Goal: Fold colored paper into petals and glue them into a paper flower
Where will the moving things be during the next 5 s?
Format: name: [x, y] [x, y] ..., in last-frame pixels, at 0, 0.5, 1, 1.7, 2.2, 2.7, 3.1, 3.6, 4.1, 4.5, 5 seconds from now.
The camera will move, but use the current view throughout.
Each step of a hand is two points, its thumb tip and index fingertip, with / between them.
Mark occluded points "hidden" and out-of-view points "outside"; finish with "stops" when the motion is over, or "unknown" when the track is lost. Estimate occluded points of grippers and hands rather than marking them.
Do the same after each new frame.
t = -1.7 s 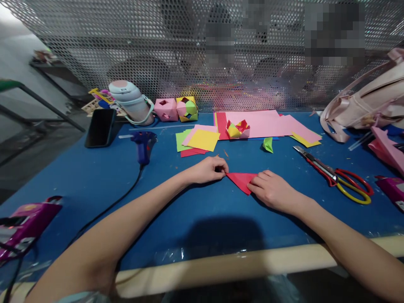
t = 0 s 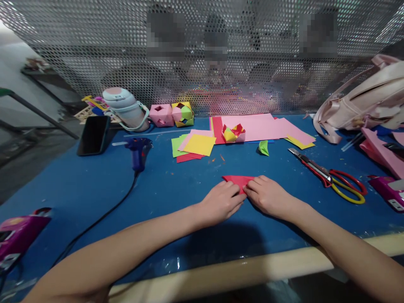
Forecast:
red paper square: [241, 182] [239, 181] [239, 184] [238, 184] [248, 184] [244, 186] [244, 184] [243, 185] [244, 185] [244, 169] [243, 177]
left hand: [243, 203]/[243, 199] [251, 216]/[243, 205] [255, 219]/[245, 206] [255, 219]/[245, 206] [251, 201]/[245, 191] [250, 198]/[241, 188] [240, 191]/[230, 186] [226, 184]/[230, 179] [231, 178]/[233, 180] [229, 172]/[232, 176] [234, 182]/[238, 175]
right hand: [248, 195]/[247, 194] [251, 193]/[246, 191] [243, 177]/[232, 179] [235, 177]/[228, 178] [272, 178]/[264, 176] [253, 188]/[246, 180] [258, 183]/[250, 179] [258, 183]/[249, 179] [259, 177]/[252, 170] [261, 167]/[262, 158] [258, 171]/[262, 157]

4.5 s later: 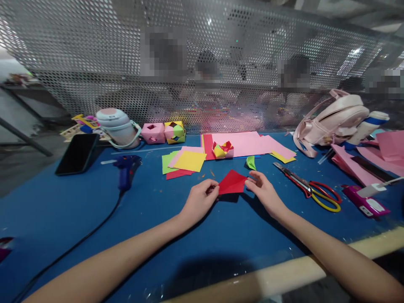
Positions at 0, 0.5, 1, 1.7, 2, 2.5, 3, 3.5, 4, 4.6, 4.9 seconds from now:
red paper square: [232, 183] [232, 191] [235, 197] [233, 200] [235, 203] [232, 202] [228, 199] [220, 185] [221, 186] [230, 197] [230, 198]
left hand: [218, 187]/[221, 191] [223, 197]/[226, 189] [227, 194]/[225, 186] [226, 191]/[224, 191] [226, 190]/[223, 190] [229, 199]/[230, 191] [225, 197]/[229, 188] [216, 187]/[216, 175] [219, 188]/[218, 175] [216, 190]/[219, 189] [216, 190]/[219, 185]
right hand: [247, 181]/[249, 172] [245, 185]/[249, 171] [242, 193]/[245, 172] [239, 192]/[238, 180] [238, 196]/[238, 186] [236, 195]/[239, 190] [244, 184]/[243, 179] [244, 200]/[238, 183] [241, 182]/[236, 177] [234, 189]/[232, 184] [235, 191]/[232, 189]

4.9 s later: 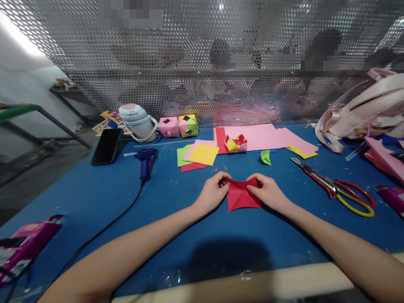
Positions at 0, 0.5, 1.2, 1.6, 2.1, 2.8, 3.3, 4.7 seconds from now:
red paper square: [243, 194] [239, 191] [241, 190] [240, 200] [240, 203] [240, 193] stops
left hand: [229, 185]/[232, 180] [239, 190]/[237, 180] [233, 187]/[229, 172] [230, 192]/[241, 184] [229, 196]/[239, 193] [231, 187]/[236, 185] [236, 190]/[230, 174] [236, 194]/[238, 183]
right hand: [249, 188]/[246, 185] [245, 187]/[244, 181] [250, 188]/[245, 174] [249, 194]/[239, 187] [251, 196]/[244, 193] [244, 184]/[242, 186] [245, 186]/[244, 187] [245, 186]/[246, 186]

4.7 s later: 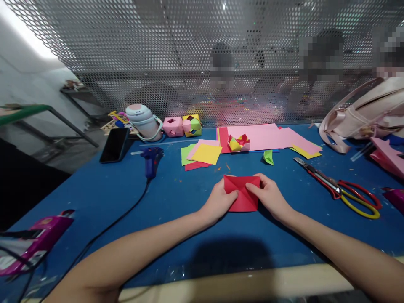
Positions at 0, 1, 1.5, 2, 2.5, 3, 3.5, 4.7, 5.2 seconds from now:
red paper square: [242, 194] [244, 199] [245, 199] [242, 202] [240, 204] [243, 198] [244, 201] [242, 200] [242, 198]
left hand: [239, 192]/[240, 182] [240, 187]/[246, 183] [243, 189]/[247, 193] [243, 187]/[245, 189] [241, 183]/[241, 187] [243, 184]/[243, 182] [242, 191]/[244, 193] [241, 192]/[243, 192] [236, 193]/[246, 192]
right hand: [248, 184]/[249, 184] [247, 183]/[251, 185] [246, 183]/[247, 187] [247, 189]/[245, 189] [244, 191]/[242, 192] [247, 187]/[245, 189] [250, 191]/[248, 191] [249, 191]/[243, 193] [250, 196]/[241, 195]

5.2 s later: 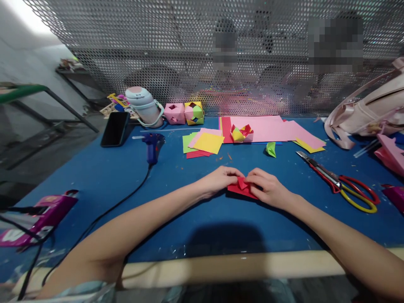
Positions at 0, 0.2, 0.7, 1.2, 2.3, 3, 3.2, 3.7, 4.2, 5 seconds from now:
red paper square: [242, 188] [241, 188] [243, 189] [245, 188] [246, 192] [245, 196] [247, 196] [245, 190] stops
left hand: [237, 183]/[247, 182] [237, 184]/[247, 181] [245, 179]/[249, 179] [239, 183]/[249, 178] [246, 184]/[246, 188] [246, 186]/[246, 189] [246, 189]/[246, 190] [238, 174]/[247, 180] [241, 182]/[247, 181] [239, 179]/[244, 181]
right hand: [251, 186]/[242, 184] [251, 185]/[242, 184] [251, 183]/[244, 183] [252, 179]/[247, 179] [252, 183]/[249, 181] [251, 184]/[249, 190] [251, 184]/[248, 189] [252, 180]/[249, 184] stops

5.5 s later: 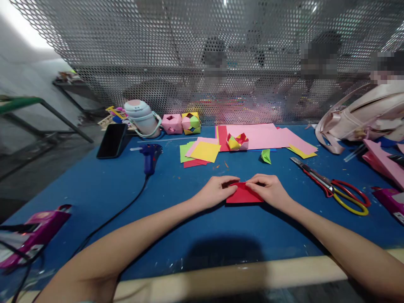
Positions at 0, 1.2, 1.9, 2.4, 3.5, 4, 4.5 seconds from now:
left hand: [237, 186]/[243, 180] [238, 187]/[237, 191] [238, 186]/[234, 181] [236, 187]/[234, 185] [238, 184]/[235, 184] [238, 185]/[236, 185] [238, 188]/[239, 184]
right hand: [247, 184]/[245, 188] [249, 177]/[244, 176] [242, 185]/[243, 187] [240, 186]/[240, 186] [247, 188]/[245, 189] [244, 187]/[243, 188] [243, 186]/[239, 185]

